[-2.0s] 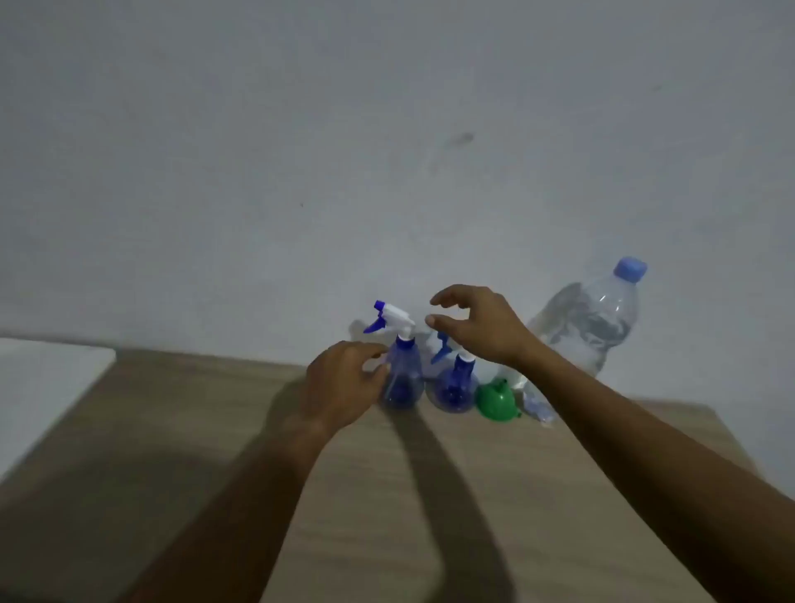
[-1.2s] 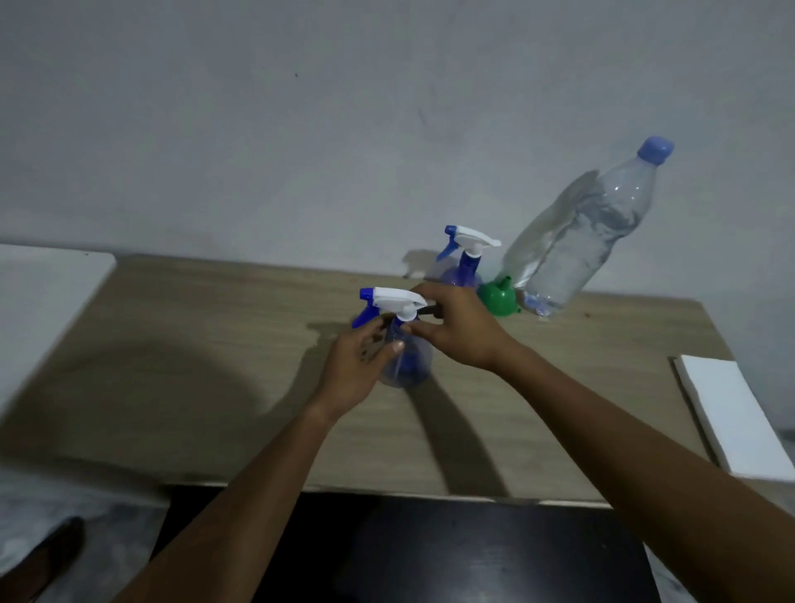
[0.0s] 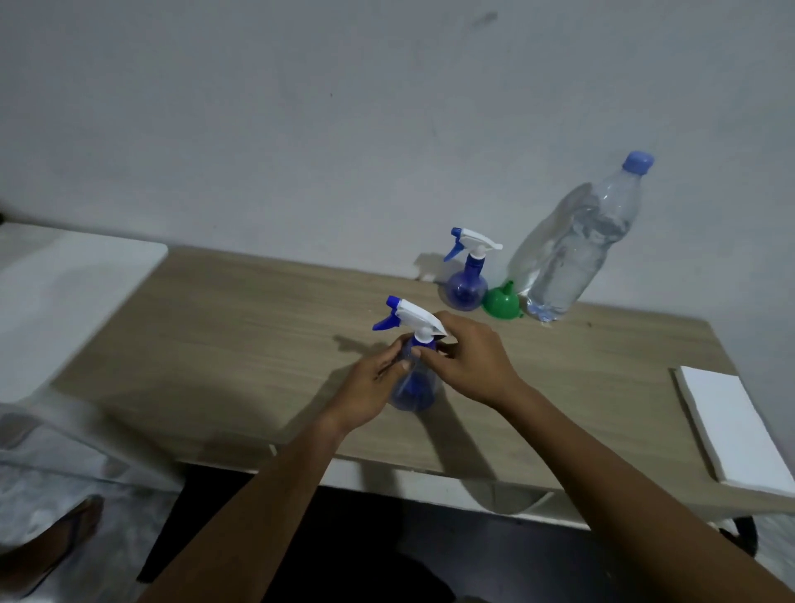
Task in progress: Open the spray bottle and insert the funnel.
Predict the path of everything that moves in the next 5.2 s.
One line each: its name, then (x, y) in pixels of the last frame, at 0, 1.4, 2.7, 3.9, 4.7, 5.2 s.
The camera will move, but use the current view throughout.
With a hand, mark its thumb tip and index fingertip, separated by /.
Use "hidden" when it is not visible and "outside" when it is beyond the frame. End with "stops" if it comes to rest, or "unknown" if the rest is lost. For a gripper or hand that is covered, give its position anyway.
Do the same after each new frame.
translucent blue conical spray bottle: (415, 382) (413, 380) (399, 363) (399, 363) (397, 367) (397, 371)
green plastic funnel: (503, 301) (503, 301) (503, 301) (489, 315) (423, 287) (410, 308)
left hand: (409, 360)/(413, 336) (405, 361)/(407, 336) (402, 354)/(402, 325) (407, 353)/(407, 325) (403, 350)/(404, 323) (400, 350)/(404, 331)
right hand: (417, 345)/(420, 330) (407, 346)/(422, 334) (415, 341)/(419, 333) (501, 305)/(507, 305) (412, 324)/(430, 276) (400, 341)/(419, 289)

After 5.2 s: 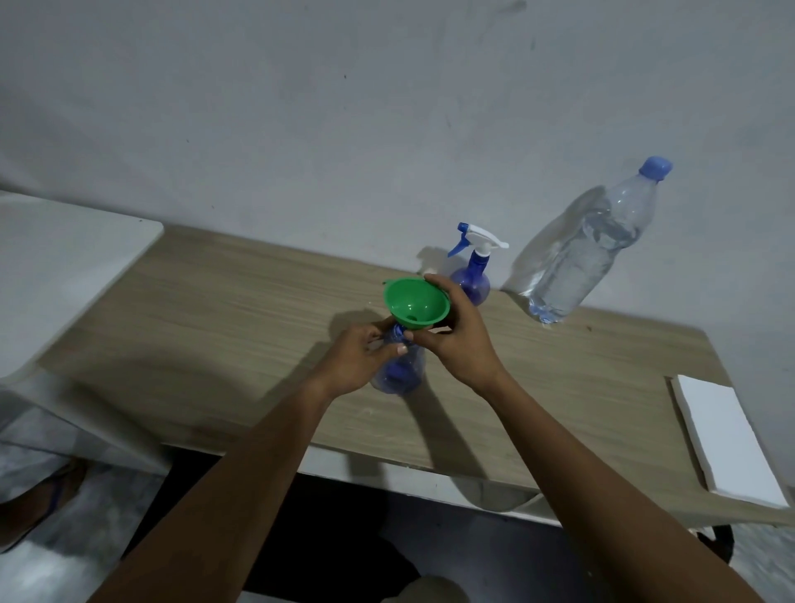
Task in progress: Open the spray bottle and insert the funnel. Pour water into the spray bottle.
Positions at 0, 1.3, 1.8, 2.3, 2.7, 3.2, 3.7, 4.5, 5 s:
translucent blue conical spray bottle: (399, 367) (454, 378) stops
large clear plastic water bottle: (591, 249) (591, 249) (600, 289) (549, 360) (517, 325) (518, 320) (511, 321) stops
small light blue bottle cap: (656, 168) (656, 168) (685, 219) (643, 260) (594, 232) (601, 227) (605, 226) (619, 233) (634, 208)
left hand: (403, 345)/(408, 326) (599, 287)/(584, 262) (665, 296)/(617, 239) (609, 345)/(594, 292) (580, 313)/(557, 259) (579, 308)/(538, 245) (569, 311)/(539, 247) stops
right hand: (404, 337)/(425, 285) (653, 167)/(672, 142) (655, 227)/(665, 220) (606, 271)/(617, 268) (559, 245)/(567, 235) (573, 231)/(579, 233) (566, 237)/(588, 233) (590, 241)/(573, 233) (596, 217)/(580, 209)

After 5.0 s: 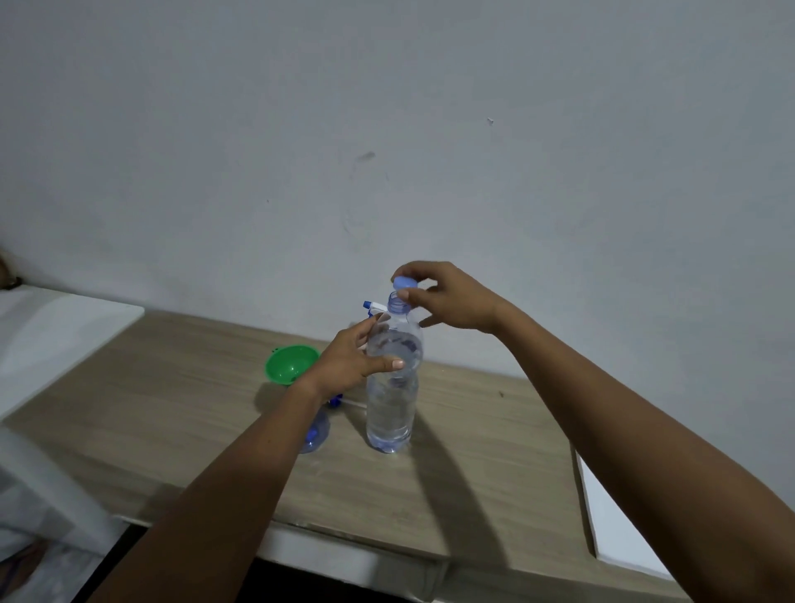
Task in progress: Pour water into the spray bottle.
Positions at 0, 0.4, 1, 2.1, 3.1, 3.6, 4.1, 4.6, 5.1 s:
translucent blue conical spray bottle: (314, 430) (314, 430) (314, 430) (292, 419) stops
large clear plastic water bottle: (393, 379) (394, 377) (393, 373) (365, 391) (389, 439) (402, 443) (406, 442) (414, 444) (417, 444)
small light blue bottle cap: (405, 283) (436, 418) (427, 467) stops
left hand: (403, 365)/(391, 317) (400, 365)/(389, 318) (398, 373)/(373, 320) (301, 410)/(302, 386) stops
right hand: (399, 291)/(393, 286) (431, 427)/(436, 416) (397, 427)/(431, 382) (336, 388)/(386, 351) (347, 426)/(349, 377) (353, 428)/(348, 385) (349, 434)/(343, 387) (356, 435)/(350, 397) (357, 430)/(352, 396)

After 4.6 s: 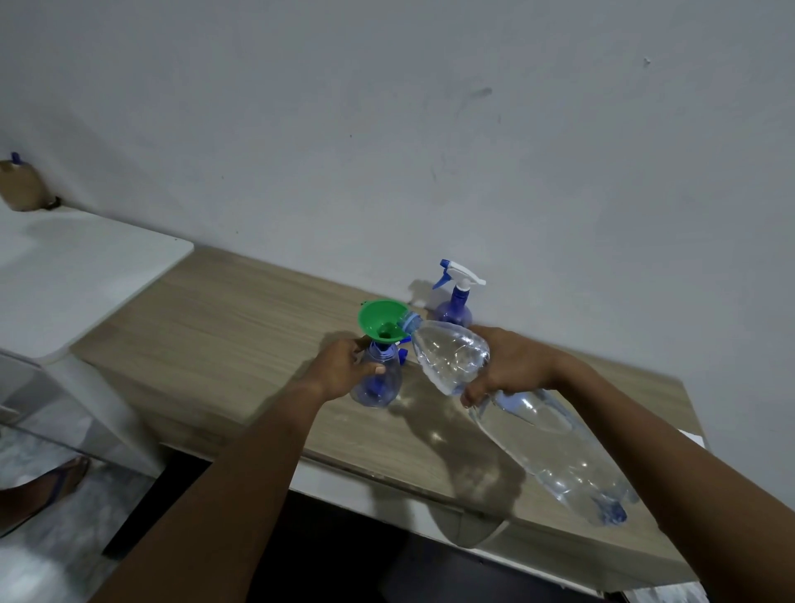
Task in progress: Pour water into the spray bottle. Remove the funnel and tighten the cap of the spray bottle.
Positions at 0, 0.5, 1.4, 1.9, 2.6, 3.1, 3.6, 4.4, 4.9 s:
translucent blue conical spray bottle: (378, 378) (377, 378) (377, 378) (377, 378) (379, 377) (381, 374) (371, 384) (349, 356) (350, 353)
green plastic funnel: (385, 321) (385, 321) (385, 321) (385, 321) (385, 321) (385, 321) (385, 321) (406, 382) (398, 382)
large clear plastic water bottle: (519, 416) (522, 417) (524, 415) (523, 413) (485, 345) (509, 335) (514, 329) stops
left hand: (385, 370)/(382, 348) (385, 369)/(383, 347) (386, 370)/(384, 347) (386, 371)/(383, 347) (388, 369)/(385, 348) (380, 369)/(383, 349) (379, 368)/(385, 360) (353, 353)/(353, 323) (351, 356)/(355, 325)
right hand: (467, 403)/(453, 362) (468, 398)/(455, 362) (470, 397)/(454, 360) (469, 396)/(452, 358) (464, 339)/(503, 295) (482, 323)/(547, 299) (383, 367)/(417, 328) (392, 402)/(414, 371) (398, 337)/(409, 326)

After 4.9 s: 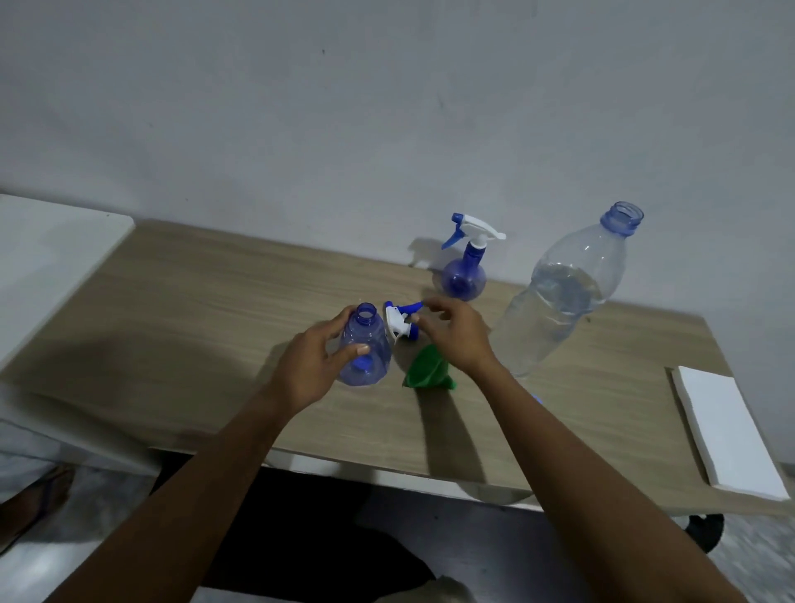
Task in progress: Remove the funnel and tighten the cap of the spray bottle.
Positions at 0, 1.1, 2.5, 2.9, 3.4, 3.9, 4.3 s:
white and blue trigger spray head with tube: (399, 320) (398, 179) (371, 284) (370, 284) (378, 288) stops
right hand: (414, 316)/(423, 300) (391, 230)/(388, 203) (364, 315)/(364, 298) (363, 315)/(363, 298) (353, 320)/(370, 307) (373, 316)/(367, 298) (356, 323)/(362, 307)

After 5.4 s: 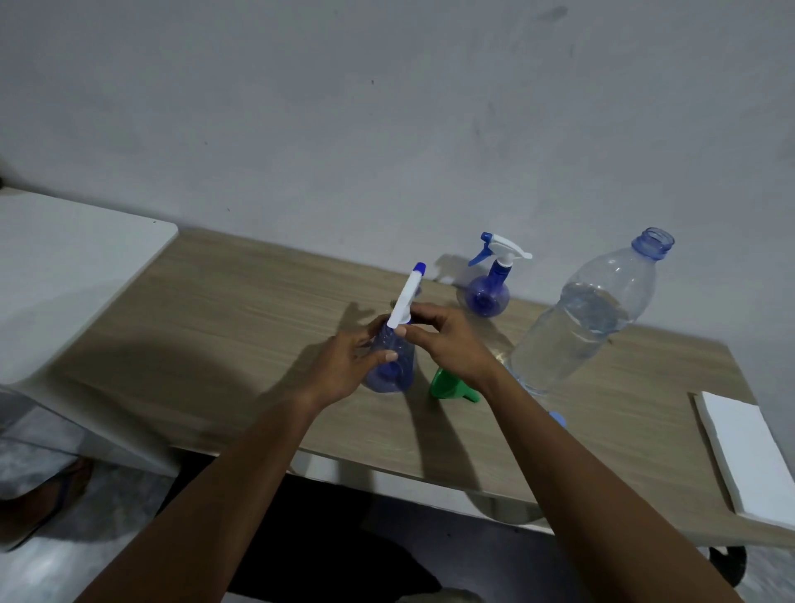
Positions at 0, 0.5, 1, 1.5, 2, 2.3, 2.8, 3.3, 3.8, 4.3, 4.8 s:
translucent blue conical spray bottle: (389, 362) (390, 361) (389, 360) (391, 368) (407, 503) outside (422, 577) (387, 470) (376, 449) stops
white and blue trigger spray head with tube: (406, 297) (408, 298) (409, 299) (408, 304) (421, 407) (439, 485) (430, 438) (408, 362) (398, 349) stops
left hand: (393, 353)/(395, 322) (395, 356)/(393, 326) (397, 355)/(394, 325) (395, 364)/(397, 335) (407, 505)/(412, 460) (423, 594)/(426, 554) (423, 550)/(425, 522) (397, 438)/(388, 440) (383, 421)/(378, 422) stops
right hand: (399, 329)/(395, 311) (405, 334)/(401, 312) (397, 334)/(400, 314) (397, 340)/(398, 320) (415, 462)/(412, 438) (418, 550)/(441, 483) (413, 472)/(417, 438) (391, 374)/(391, 379) (380, 361)/(382, 366) stops

